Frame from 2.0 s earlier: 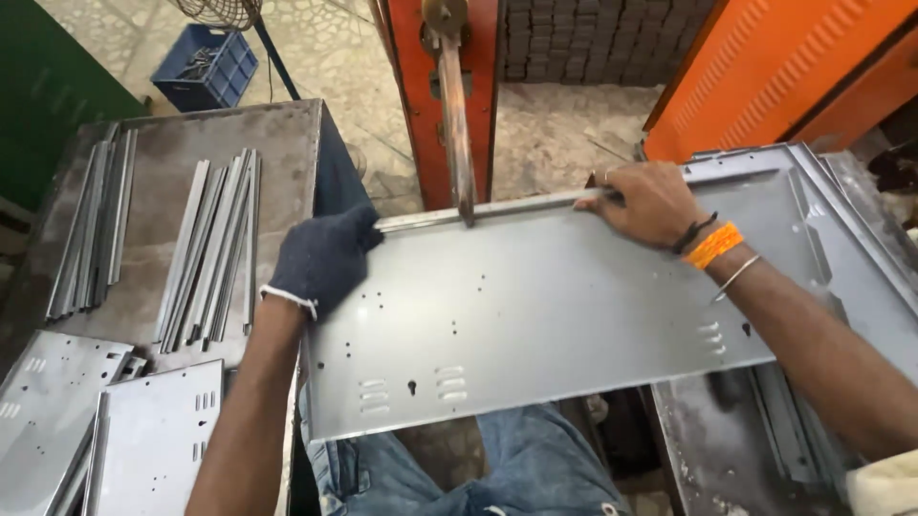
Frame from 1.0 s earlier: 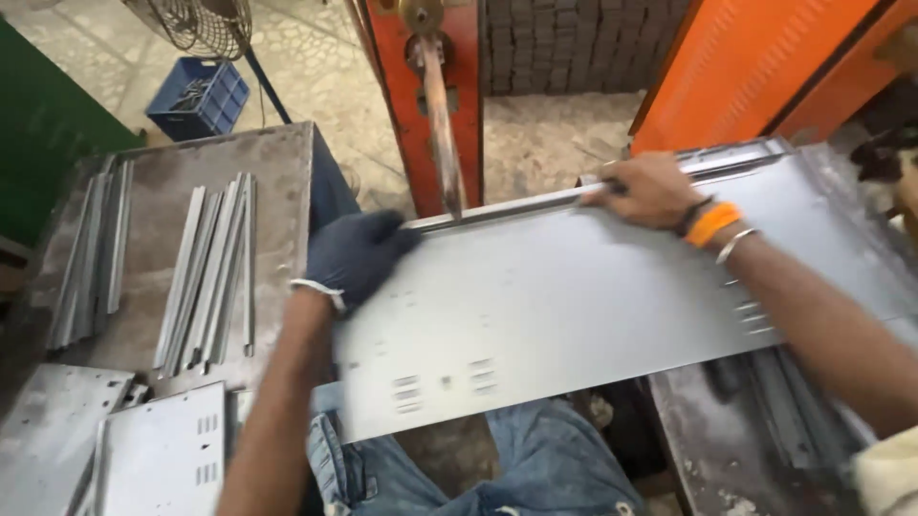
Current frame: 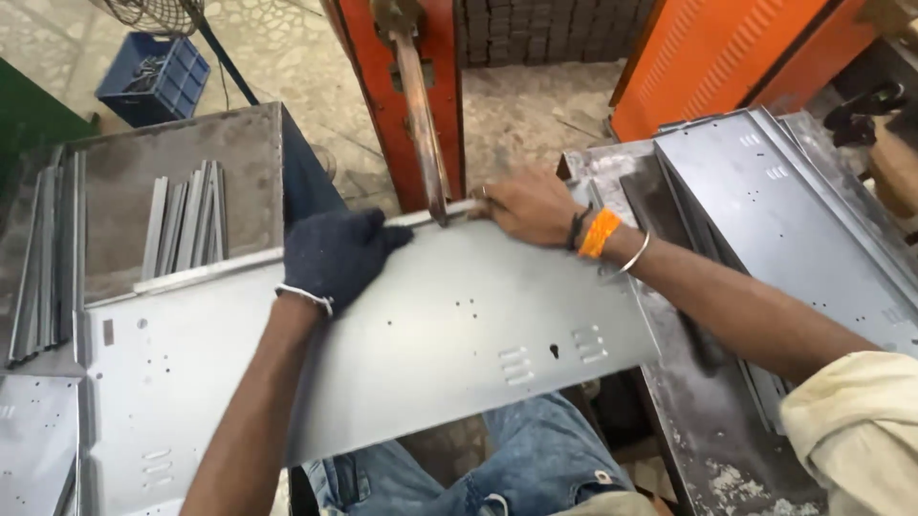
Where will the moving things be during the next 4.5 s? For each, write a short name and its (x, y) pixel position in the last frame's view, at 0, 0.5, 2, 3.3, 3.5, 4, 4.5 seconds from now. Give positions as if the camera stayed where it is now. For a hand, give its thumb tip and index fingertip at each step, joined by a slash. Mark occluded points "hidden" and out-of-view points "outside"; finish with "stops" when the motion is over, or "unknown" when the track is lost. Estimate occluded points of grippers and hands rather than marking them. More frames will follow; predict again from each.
grey sheet metal panel with vents: (366, 351) (278, 371) (364, 453) outside outside stops
grey sheet metal panel with vents: (796, 236) (796, 236) (796, 236) (796, 236) (796, 236) (796, 236) (908, 246)
long metal guide bar: (373, 229) (295, 245) (389, 346) (424, 354) (430, 376) (745, 289) (835, 301)
left hand: (410, 233)/(379, 240) (334, 254)/(299, 259) (403, 361)/(376, 353) (114, 511)/(99, 504) (344, 375)/(355, 363) (615, 328)/(619, 322) (697, 341)/(698, 336)
right hand: (473, 213)/(495, 210) (476, 210)/(477, 197) (482, 319)/(474, 292) (497, 373)/(504, 356) (491, 389)/(499, 370) (749, 303)/(743, 285) (791, 284)/(794, 278)

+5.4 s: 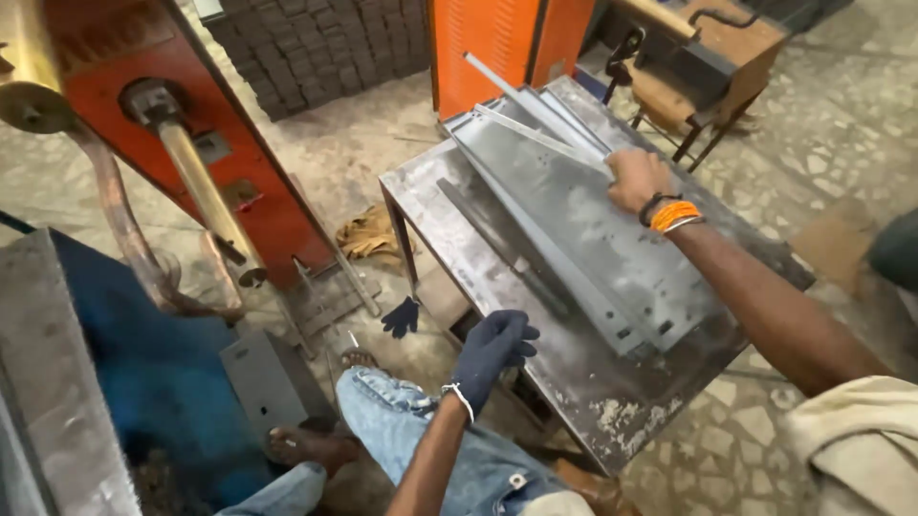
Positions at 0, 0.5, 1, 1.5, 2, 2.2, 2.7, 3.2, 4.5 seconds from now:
grey sheet metal panel with vents: (588, 165) (590, 165) (591, 169) (559, 189) (503, 268) (412, 291) (196, 410) (189, 373) (134, 368)
long metal guide bar: (610, 169) (610, 198) (615, 211) (552, 220) (622, 210) (544, 226) (366, 277) (334, 208) (231, 211)
thin metal strip: hidden hidden hidden hidden hidden hidden outside hidden (9, 452)
left hand: (519, 318)/(526, 320) (607, 364)/(611, 306) (628, 338)/(641, 291) (528, 242)/(568, 233) (485, 302)/(486, 284) (426, 332)/(425, 302) (226, 476)/(224, 420) outside (50, 514)/outside
right hand: (614, 187)/(611, 170) (589, 197)/(589, 180) (624, 221)/(609, 196) (552, 223)/(571, 221) (614, 219)/(613, 217) (542, 239)/(527, 231) (376, 309)/(367, 293) (308, 225)/(282, 223) (241, 219)/(245, 203)

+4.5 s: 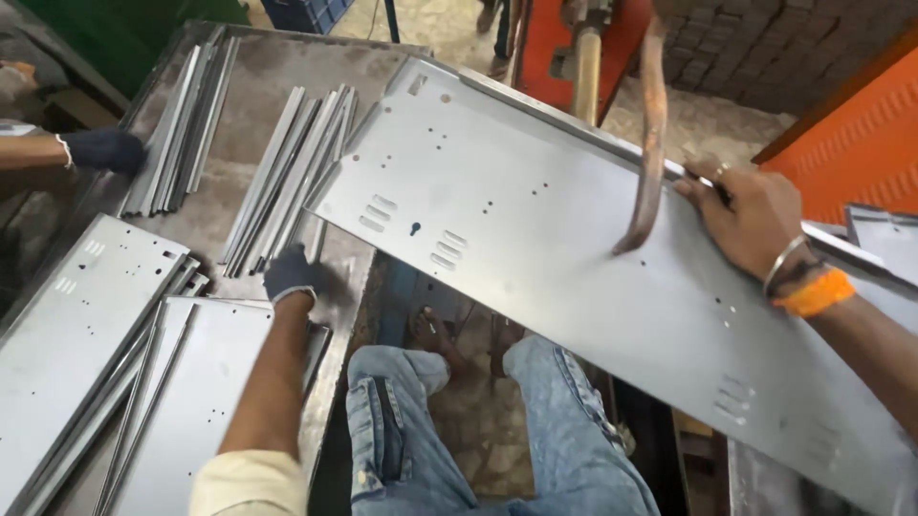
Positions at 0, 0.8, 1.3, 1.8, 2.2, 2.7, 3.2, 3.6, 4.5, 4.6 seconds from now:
grey sheet metal panel with vents: (602, 272) (592, 267) (580, 258) (572, 277) (596, 285) (598, 275) stops
long metal guide bar: (674, 169) (652, 167) (607, 156) (613, 168) (623, 172) (625, 167) (624, 171) (622, 169) stops
thin metal strip: (330, 201) (304, 259) (274, 293) (402, 266) (613, 190) (619, 187) (607, 186) (610, 186) (599, 184) (603, 184)
left hand: (314, 259)/(304, 253) (296, 334)/(296, 328) (242, 387)/(251, 374) (244, 251)/(242, 233) (464, 191)/(447, 179) (395, 167)/(394, 154) (380, 167)/(382, 97) (377, 199)/(400, 93) (376, 165)/(396, 103) (391, 161)/(401, 108)
right hand: (683, 184)/(688, 170) (667, 174)/(661, 159) (630, 162)/(630, 151) (632, 170)/(625, 157) (630, 171)/(627, 165) (641, 171)/(641, 159) (623, 180)/(652, 174) (622, 182)/(653, 175) (629, 181)/(639, 174) (632, 181)/(637, 173)

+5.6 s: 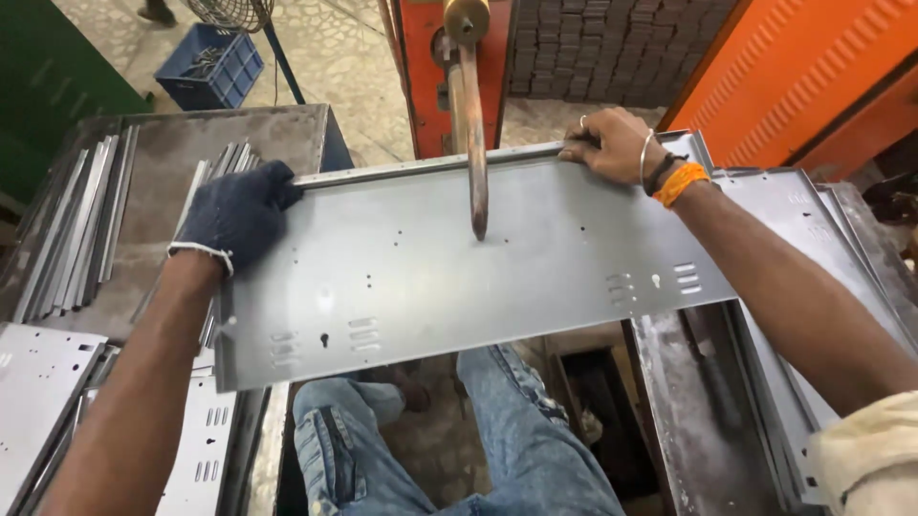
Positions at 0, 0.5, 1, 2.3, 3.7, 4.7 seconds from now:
grey sheet metal panel with vents: (480, 265) (501, 320) (543, 318) (648, 304) (417, 326) (368, 344)
long metal guide bar: (488, 156) (505, 214) (556, 215) (662, 195) (429, 221) (388, 231)
thin metal strip: (485, 165) (502, 222) (551, 223) (654, 204) (427, 229) (387, 240)
left hand: (288, 204)/(291, 195) (309, 248)/(306, 241) (369, 229)/(367, 215) (419, 163)/(416, 123) (446, 232)/(425, 227) (404, 239)/(387, 238)
right hand: (564, 159)/(570, 151) (593, 214)/(601, 210) (576, 219)/(591, 211) (665, 214)/(699, 209) (519, 221)/(539, 220) (511, 221)/(525, 217)

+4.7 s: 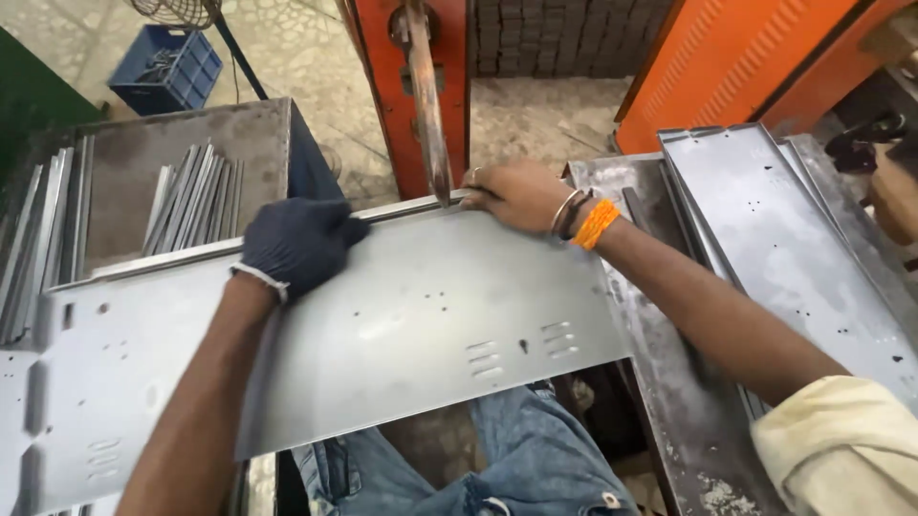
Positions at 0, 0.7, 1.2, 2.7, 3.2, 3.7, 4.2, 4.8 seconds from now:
grey sheet metal panel with vents: (341, 333) (288, 358) (369, 411) (365, 430) outside (94, 475) stops
grey sheet metal panel with vents: (789, 258) (789, 258) (789, 258) (789, 258) (789, 258) (789, 258) (789, 258) (846, 246)
long metal guide bar: (351, 219) (297, 248) (365, 310) (550, 294) (512, 326) (427, 357) (766, 328) (808, 319)
thin metal strip: (351, 228) (297, 256) (365, 318) (357, 349) hidden hidden hidden hidden
left hand: (367, 225)/(351, 226) (313, 260)/(293, 260) (375, 324)/(358, 315) (369, 358)/(349, 354) (83, 493)/(81, 497) (384, 341)/(400, 351) (603, 324)/(606, 322) (656, 341)/(657, 344)
right hand: (474, 196)/(489, 191) (502, 196)/(486, 196) (534, 247)/(535, 240) (602, 297)/(606, 280) (562, 338)/(567, 333) (477, 371)/(490, 358) (741, 321)/(752, 312) (772, 313)/(788, 309)

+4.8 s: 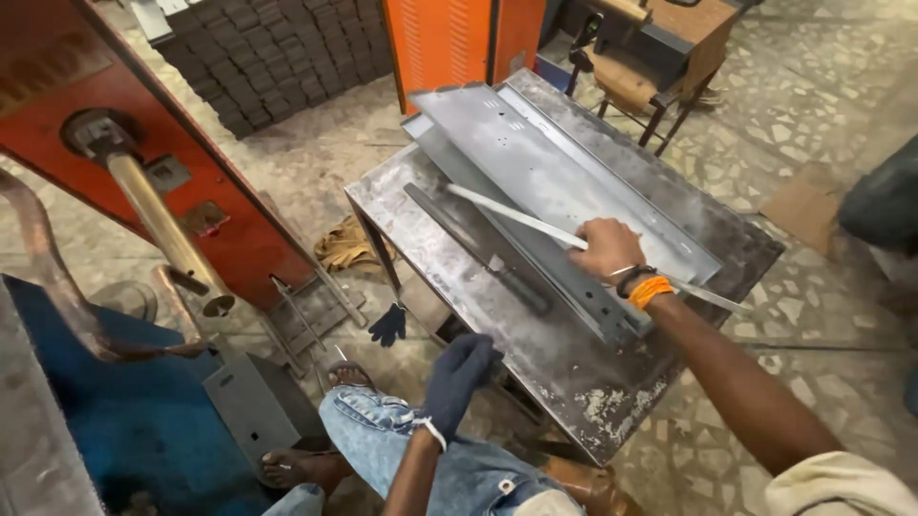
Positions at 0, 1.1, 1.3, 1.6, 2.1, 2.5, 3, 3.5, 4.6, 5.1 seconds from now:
grey sheet metal panel with vents: (559, 193) (253, 375) (213, 418) (221, 382) (243, 347) (215, 365) (171, 396) (3, 467) (29, 445) (141, 406)
long metal guide bar: (591, 247) (388, 272) (342, 307) (390, 256) (204, 277) (139, 279) (189, 248) (216, 250) (206, 246) (196, 249)
thin metal strip: hidden hidden outside outside hidden hidden hidden (5, 496) (10, 493) outside
left hand: (480, 343)/(489, 340) (254, 501)/(251, 455) outside outside outside outside outside outside outside outside
right hand: (565, 256)/(575, 246) (367, 328)/(394, 311) (330, 364)/(352, 349) (409, 261)/(410, 278) (205, 285)/(197, 274) (163, 268)/(172, 246) (204, 249)/(209, 243) (230, 252)/(241, 240) (219, 246)/(228, 237) (191, 250)/(204, 240)

